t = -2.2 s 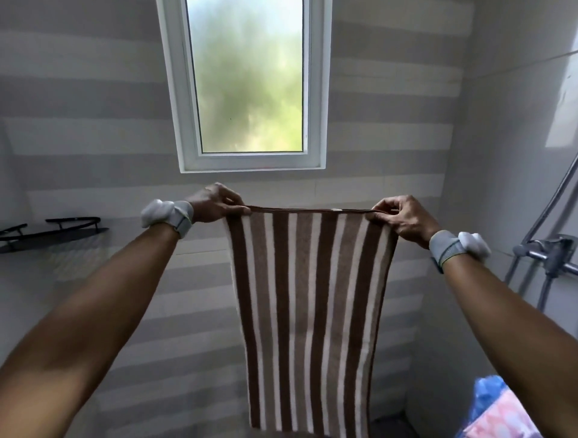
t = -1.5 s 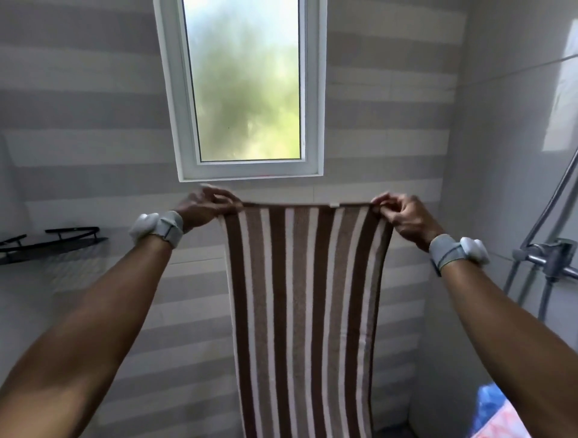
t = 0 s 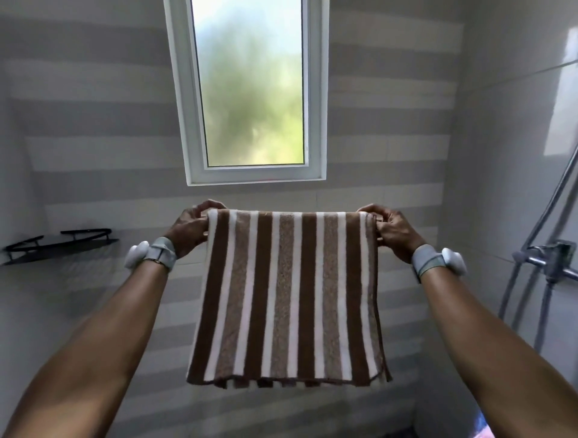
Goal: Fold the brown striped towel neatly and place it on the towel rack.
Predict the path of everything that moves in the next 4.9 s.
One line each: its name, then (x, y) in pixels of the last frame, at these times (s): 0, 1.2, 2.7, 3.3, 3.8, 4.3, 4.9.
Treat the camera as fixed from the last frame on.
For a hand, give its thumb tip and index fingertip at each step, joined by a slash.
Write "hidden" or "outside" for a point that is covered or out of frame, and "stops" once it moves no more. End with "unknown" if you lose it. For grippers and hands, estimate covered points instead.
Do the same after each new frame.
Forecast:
brown striped towel: (290, 298) (302, 280) (300, 261) (306, 262) (310, 263) (294, 283) (200, 148)
left hand: (224, 218)/(227, 214) (207, 217)/(227, 222) (234, 240)/(238, 225) unknown
right hand: (373, 226)/(357, 218) (391, 212)/(378, 210) (369, 237)/(365, 239) unknown

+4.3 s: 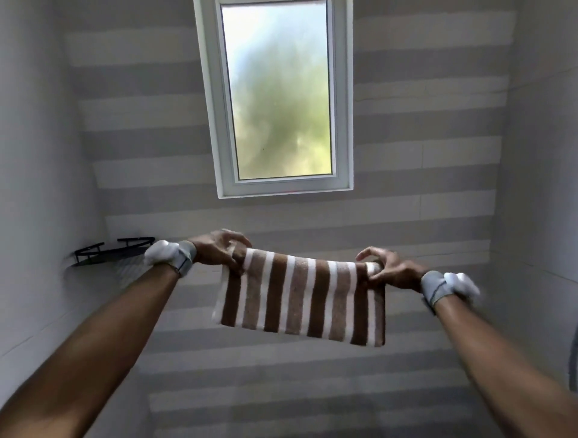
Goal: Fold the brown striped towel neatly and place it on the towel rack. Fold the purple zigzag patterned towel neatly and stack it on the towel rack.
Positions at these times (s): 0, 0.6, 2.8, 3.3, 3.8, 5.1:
brown striped towel: (303, 297) (208, 168) hidden outside outside hidden
left hand: (243, 273)/(251, 252) (106, 148)/(119, 143) unknown
right hand: (368, 287)/(359, 267) (277, 165)/(278, 153) outside outside outside (548, 228)/(543, 239)

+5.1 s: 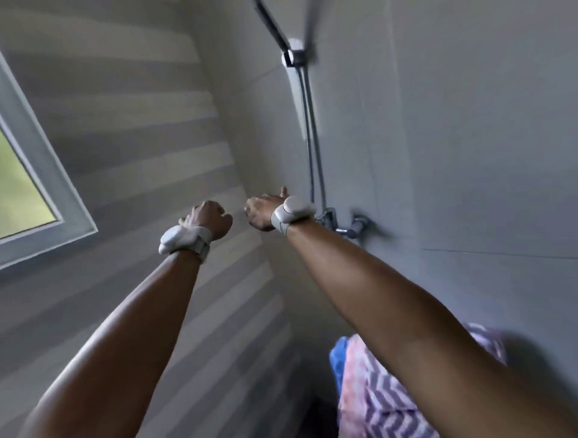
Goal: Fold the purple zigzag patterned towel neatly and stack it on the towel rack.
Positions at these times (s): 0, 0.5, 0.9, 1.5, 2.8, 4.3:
purple zigzag towel: (397, 393) (397, 393) (397, 393) (400, 394) (400, 377) (321, 372)
left hand: (231, 219)/(228, 216) (345, 299)/(347, 300) (399, 376)/(392, 357) (368, 394)/(377, 378) (333, 247)/(336, 251) (238, 264)/(244, 265)
right hand: (257, 213)/(259, 222) (405, 287)/(403, 291) (435, 349)/(408, 317) (446, 361)/(414, 327) (406, 294)/(417, 301) (378, 267)/(384, 267)

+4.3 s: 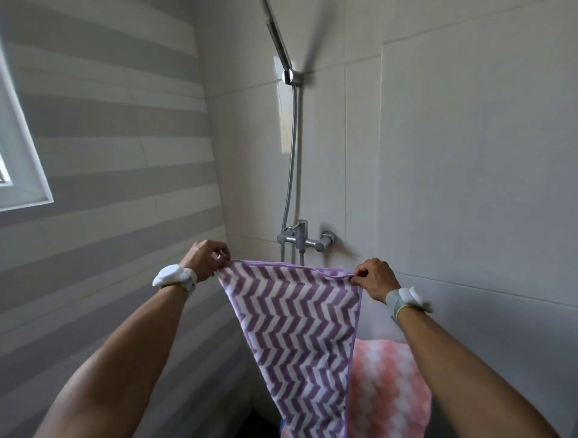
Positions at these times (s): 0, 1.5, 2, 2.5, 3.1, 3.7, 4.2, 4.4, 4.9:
purple zigzag towel: (303, 361) (8, 338) outside outside outside outside outside outside outside
left hand: (219, 259)/(227, 261) outside unknown
right hand: (350, 281)/(355, 283) (116, 128)/(120, 131) (45, 46)/(50, 40) (80, 147)/(76, 148) (31, 147)/(29, 131) (71, 166)/(63, 161) (76, 207)/(68, 200) (83, 212)/(67, 204) (90, 220)/(83, 224)

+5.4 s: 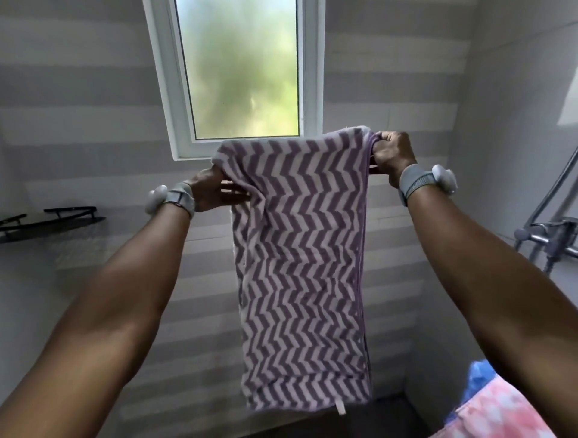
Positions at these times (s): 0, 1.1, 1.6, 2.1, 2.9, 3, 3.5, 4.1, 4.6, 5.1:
purple zigzag towel: (303, 275) (304, 262) (307, 269) (301, 258) (273, 274) (270, 278) (279, 276) (293, 290) (297, 286) (327, 283)
left hand: (235, 164)/(247, 180) (228, 139)/(233, 138) (228, 147)/(223, 149) (218, 139)/(221, 150) (254, 122)/(242, 118) (261, 122)/(241, 106) (278, 128)/(271, 118) (308, 148)/(294, 135) (312, 150)/(296, 142) (316, 175)/(308, 169)
right hand: (371, 150)/(361, 147) (377, 134)/(375, 130) (375, 142)/(377, 138) (379, 144)/(377, 133) (383, 177)/(380, 183) (383, 186)/(380, 188) (350, 203)/(355, 205) (331, 179)/(330, 167) (325, 152)/(325, 159) (328, 135)/(324, 141)

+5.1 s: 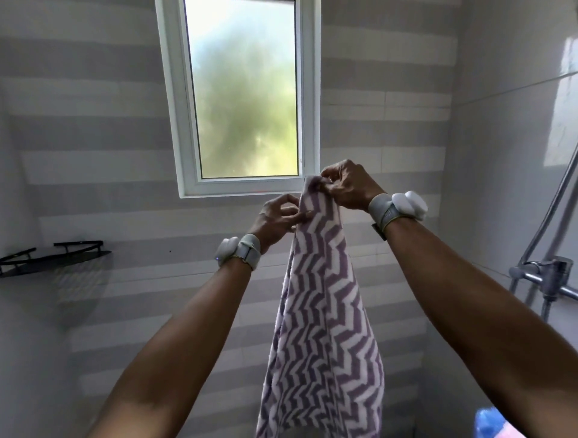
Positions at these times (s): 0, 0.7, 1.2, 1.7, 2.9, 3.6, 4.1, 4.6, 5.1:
purple zigzag towel: (321, 321) (347, 302) (354, 273) (336, 300) (383, 248) (409, 248) (381, 295) (330, 337) (326, 369)
left hand: (310, 216)/(303, 210) (332, 240)/(332, 242) (324, 256)/(320, 261) (326, 240)/(330, 241) (369, 280)/(341, 268) (335, 320)/(334, 320) (280, 260)/(279, 261) (311, 243)/(306, 243) (333, 269)/(327, 266)
right hand: (320, 180)/(317, 186) (364, 153)/(358, 157) (376, 139)/(375, 134) (350, 235)/(346, 222) (365, 166)/(372, 167) (413, 160)/(428, 159) (435, 226)/(452, 232) (417, 340)/(423, 353) (354, 268)/(360, 279)

